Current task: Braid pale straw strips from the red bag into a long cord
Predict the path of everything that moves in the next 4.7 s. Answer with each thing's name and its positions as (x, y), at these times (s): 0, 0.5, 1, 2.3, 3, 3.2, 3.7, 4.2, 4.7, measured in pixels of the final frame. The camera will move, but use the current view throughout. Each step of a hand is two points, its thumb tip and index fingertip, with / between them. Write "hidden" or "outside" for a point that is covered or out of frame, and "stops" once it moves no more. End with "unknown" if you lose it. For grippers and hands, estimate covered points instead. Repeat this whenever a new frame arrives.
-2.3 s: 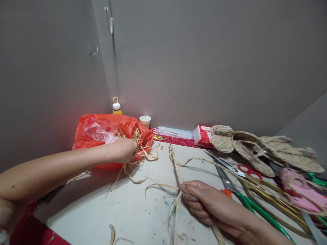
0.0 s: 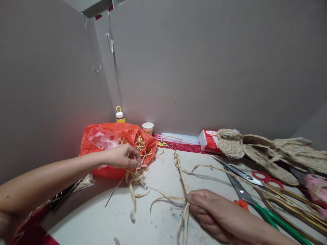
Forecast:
pale straw strip: (139, 195) (139, 195) (139, 195) (139, 195) (139, 195) (139, 195) (136, 190) (124, 188) (120, 194)
curled pale straw strip: (132, 194) (127, 209) stops
left hand: (140, 166)/(139, 167) (139, 144)/(137, 144) (131, 137)/(125, 146) (130, 150)/(137, 146) (125, 190)/(147, 200) (129, 178)/(145, 178) (148, 169)/(144, 173) (147, 170)/(149, 171) (146, 170)/(147, 169)

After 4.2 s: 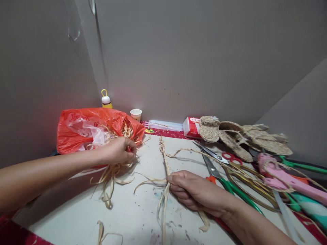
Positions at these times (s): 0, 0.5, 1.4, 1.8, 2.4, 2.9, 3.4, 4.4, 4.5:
braided straw cord: (167, 168) (167, 169) (165, 167) (165, 167) (162, 167) (161, 165) (162, 166) (158, 167) (159, 168)
pale straw strip: (108, 176) (103, 182) (128, 191) (130, 201) (146, 206) hidden hidden hidden hidden
left hand: (132, 157)/(134, 158) (131, 156)/(132, 156) (168, 183)/(161, 180) (166, 181)/(163, 183) (157, 177)/(155, 180) (157, 186)/(157, 189) (160, 192)/(159, 191) (161, 180)/(157, 185) (163, 181)/(157, 186)
right hand: (165, 179)/(185, 190) (165, 180)/(184, 189) (166, 176)/(185, 189) (165, 177)/(180, 191) (160, 179)/(167, 194) (156, 176)/(170, 192) (157, 176)/(169, 191) (158, 183)/(163, 196) (159, 184)/(166, 196)

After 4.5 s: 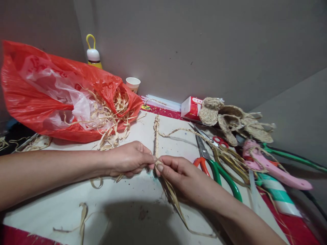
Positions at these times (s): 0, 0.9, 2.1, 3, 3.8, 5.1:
left hand: (160, 163)/(153, 167) (158, 164)/(151, 170) (162, 161)/(156, 172) (160, 167)/(156, 176) (159, 173)/(157, 186) (153, 161)/(150, 173)

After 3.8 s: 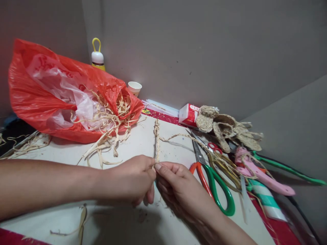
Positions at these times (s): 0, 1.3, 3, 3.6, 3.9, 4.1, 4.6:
left hand: (160, 176)/(158, 189) (154, 164)/(151, 176) (164, 164)/(156, 175) (164, 170)/(161, 181) (156, 169)/(154, 179) (158, 173)/(157, 187) (157, 184)/(161, 186)
right hand: (154, 163)/(163, 181) (155, 172)/(159, 183) (186, 172)/(187, 197) (159, 165)/(165, 182) (158, 167)/(165, 182) (156, 166)/(161, 182) (153, 165)/(158, 185)

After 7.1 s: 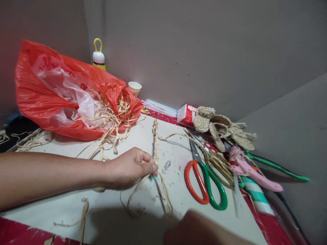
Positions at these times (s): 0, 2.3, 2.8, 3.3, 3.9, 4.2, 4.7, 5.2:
braided straw cord: (156, 154) (151, 152) (155, 155) (150, 152) (152, 145) (152, 145) (150, 148) (159, 151)
left hand: (161, 168)/(156, 178) (150, 225)/(140, 223) (146, 121)/(143, 124) (162, 126)/(159, 121) (157, 118)/(157, 116) (157, 116)/(157, 115) (156, 120)/(155, 120) (160, 149)/(156, 156)

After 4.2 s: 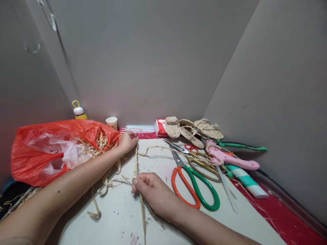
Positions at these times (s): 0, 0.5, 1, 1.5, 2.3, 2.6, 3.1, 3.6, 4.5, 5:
braided straw cord: (136, 168) (135, 171) (134, 172) (132, 173) (132, 174) (132, 176) (132, 182) (133, 184) (129, 184) (129, 184)
curled pale straw strip: (95, 205) (95, 205) (95, 205) (95, 205) (90, 207) (88, 208) (93, 205) (93, 205) (102, 209) (92, 232)
left hand: (137, 140)/(137, 139) (137, 144)/(136, 144) (136, 169)/(134, 178) (133, 191)/(136, 199) (119, 212)/(111, 225) (92, 175)/(86, 183) (84, 162)/(90, 163) (58, 217)/(65, 197) (93, 184)/(98, 186) (87, 181)/(93, 160)
right hand: (133, 179)/(133, 193) (131, 186)/(133, 199) (130, 185)/(136, 197) (128, 184)/(136, 198) (129, 186)/(137, 200) (130, 186)/(137, 200) (128, 193)/(135, 205) (128, 201)/(137, 210) (127, 196)/(139, 205) (128, 196)/(139, 206)

